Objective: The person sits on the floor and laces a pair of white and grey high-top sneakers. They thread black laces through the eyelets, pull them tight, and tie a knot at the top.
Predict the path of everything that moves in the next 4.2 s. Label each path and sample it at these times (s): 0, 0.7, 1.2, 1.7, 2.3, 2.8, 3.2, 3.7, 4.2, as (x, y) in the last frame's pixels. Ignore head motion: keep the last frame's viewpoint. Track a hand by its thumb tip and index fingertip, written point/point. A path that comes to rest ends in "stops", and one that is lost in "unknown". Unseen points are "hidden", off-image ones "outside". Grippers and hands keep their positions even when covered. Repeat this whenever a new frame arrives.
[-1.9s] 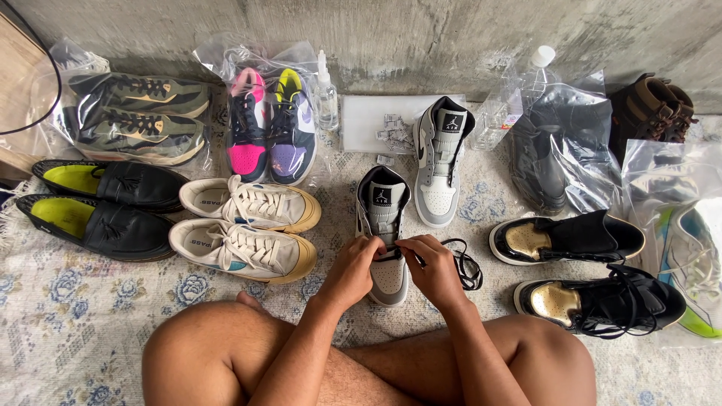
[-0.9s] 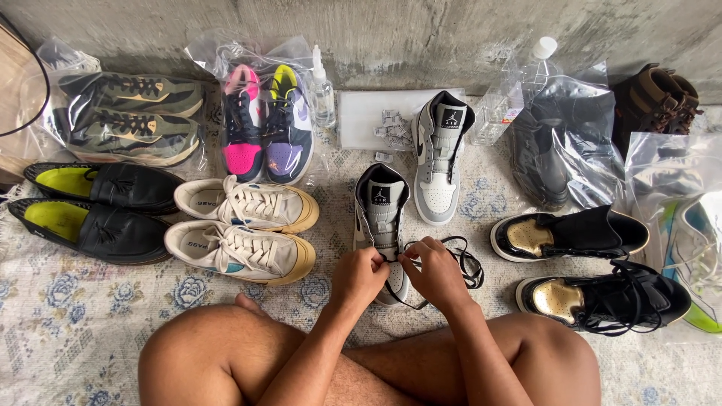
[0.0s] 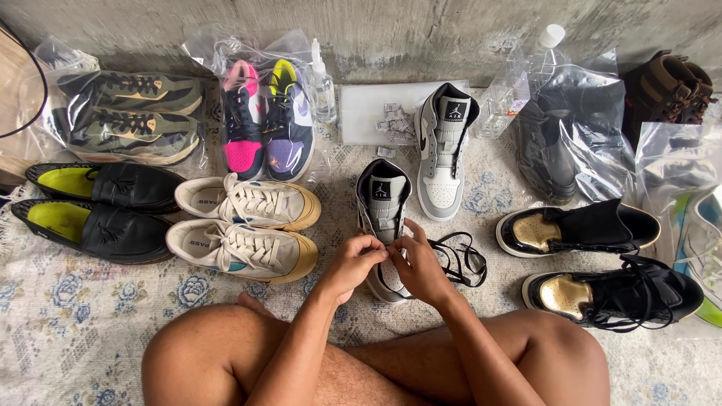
left hand: (388, 255)/(391, 257) (375, 253)/(371, 267) (365, 244)/(368, 240) (387, 253)/(384, 249) (380, 252)/(376, 251) (380, 251)/(376, 249) (383, 251)/(379, 249) (378, 251)/(378, 247) (376, 254)/(376, 247)
right hand: (392, 252)/(390, 253) (403, 237)/(414, 262) (400, 258)/(402, 250) (408, 256)/(410, 254) (401, 259)/(397, 247) (396, 253)/(394, 251) (393, 251)/(395, 251) (395, 249)/(397, 248) (402, 252)/(398, 242)

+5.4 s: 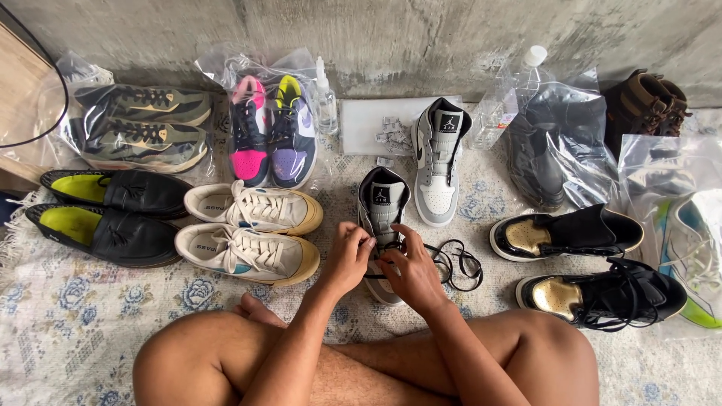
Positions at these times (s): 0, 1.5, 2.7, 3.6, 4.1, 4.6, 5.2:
black shoelace: (452, 264) (453, 265) (451, 266) (450, 267) (453, 268) (405, 260) (455, 267)
left hand: (373, 240)/(366, 244) (384, 237)/(382, 241) (386, 241)/(386, 244) (377, 264)/(372, 263) (374, 264)/(373, 264) (377, 261)/(381, 259) (370, 253)/(375, 252)
right hand: (381, 261)/(385, 263) (381, 260)/(388, 259) (376, 262)/(386, 260) (380, 256)/(384, 260) (382, 257)/(386, 260) (416, 243)/(420, 250) (390, 252)/(394, 253)

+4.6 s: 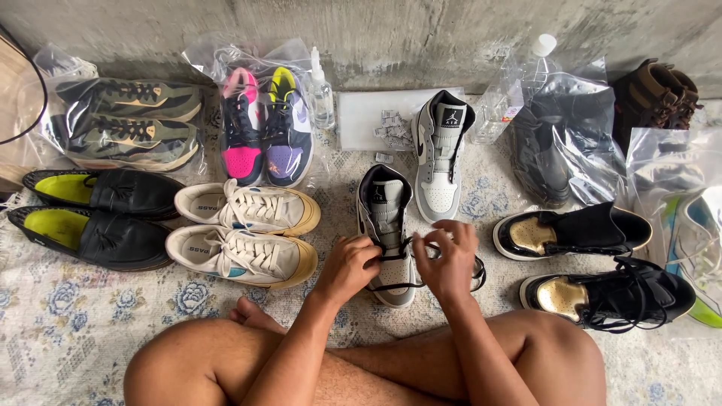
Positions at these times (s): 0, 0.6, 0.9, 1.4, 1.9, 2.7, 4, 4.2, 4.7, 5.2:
black shoelace: (406, 257) (458, 265) (458, 264) (461, 265) (459, 263) (459, 263) (341, 236) (357, 245) (392, 254) (394, 255)
left hand: (378, 258)/(382, 256) (370, 250)/(376, 249) (367, 257)/(380, 247) (383, 263)/(384, 247) (384, 259)/(381, 246) (383, 253)/(385, 245) (291, 210)/(270, 191) (317, 242)/(305, 248) (376, 250)/(381, 248) (385, 258)/(376, 257)
right hand: (418, 241)/(422, 248) (391, 249)/(395, 251) (395, 246)/(400, 247) (391, 245)/(399, 246) (397, 241)/(401, 248) (387, 250)/(399, 251) (382, 292)/(379, 291) (376, 320)/(374, 311) (406, 255)/(400, 249) (402, 262)/(414, 262)

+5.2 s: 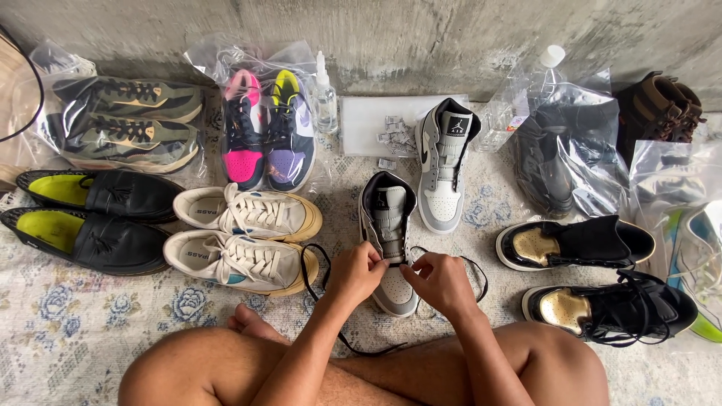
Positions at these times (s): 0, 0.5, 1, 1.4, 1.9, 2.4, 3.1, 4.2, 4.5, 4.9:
black shoelace: (395, 264) (390, 266) (388, 266) (390, 263) (397, 262) (404, 253) (398, 275) (457, 223) (452, 226) (452, 168)
left hand: (385, 267)/(376, 266) (383, 268)/(383, 271) (385, 270)/(387, 274) (380, 265)/(374, 278) (388, 248)/(384, 266) (415, 197)/(417, 219) (358, 238)/(361, 245) (492, 143)/(486, 128) (496, 162)/(489, 151) (498, 103)/(492, 89)
right hand: (403, 271)/(415, 272) (401, 262)/(395, 267) (396, 264)/(386, 271) (399, 260)/(398, 273) (415, 253)/(409, 272) (428, 208)/(413, 231) (426, 262)/(425, 278) (522, 142)/(501, 146) (498, 151)/(482, 153) (423, 202)/(425, 189)

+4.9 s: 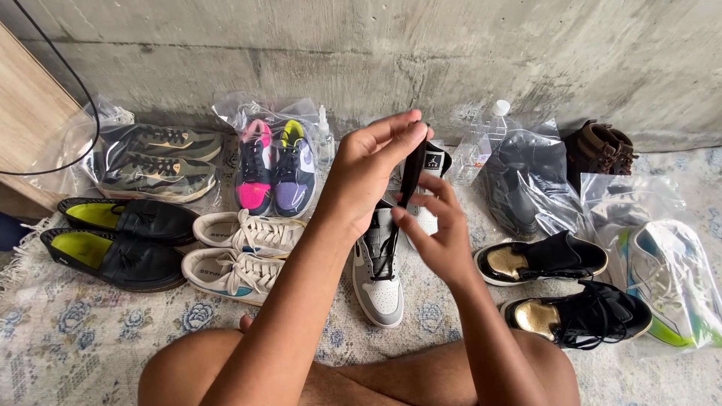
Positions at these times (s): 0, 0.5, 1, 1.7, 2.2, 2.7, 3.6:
black shoelace: (410, 180) (395, 185) (396, 189) (402, 201) (389, 198) stops
left hand: (426, 130)/(428, 125) (393, 108)/(405, 112) (399, 104)/(408, 110) (403, 89)/(418, 101) (380, 101)/(388, 111) (393, 103)/(393, 103) (377, 111)/(382, 116)
right hand: (393, 211)/(396, 202) (386, 259)/(380, 257) (399, 270)/(387, 269) (398, 346)/(389, 345) (411, 300)/(395, 304) (400, 274)/(382, 275) (401, 287)/(390, 286)

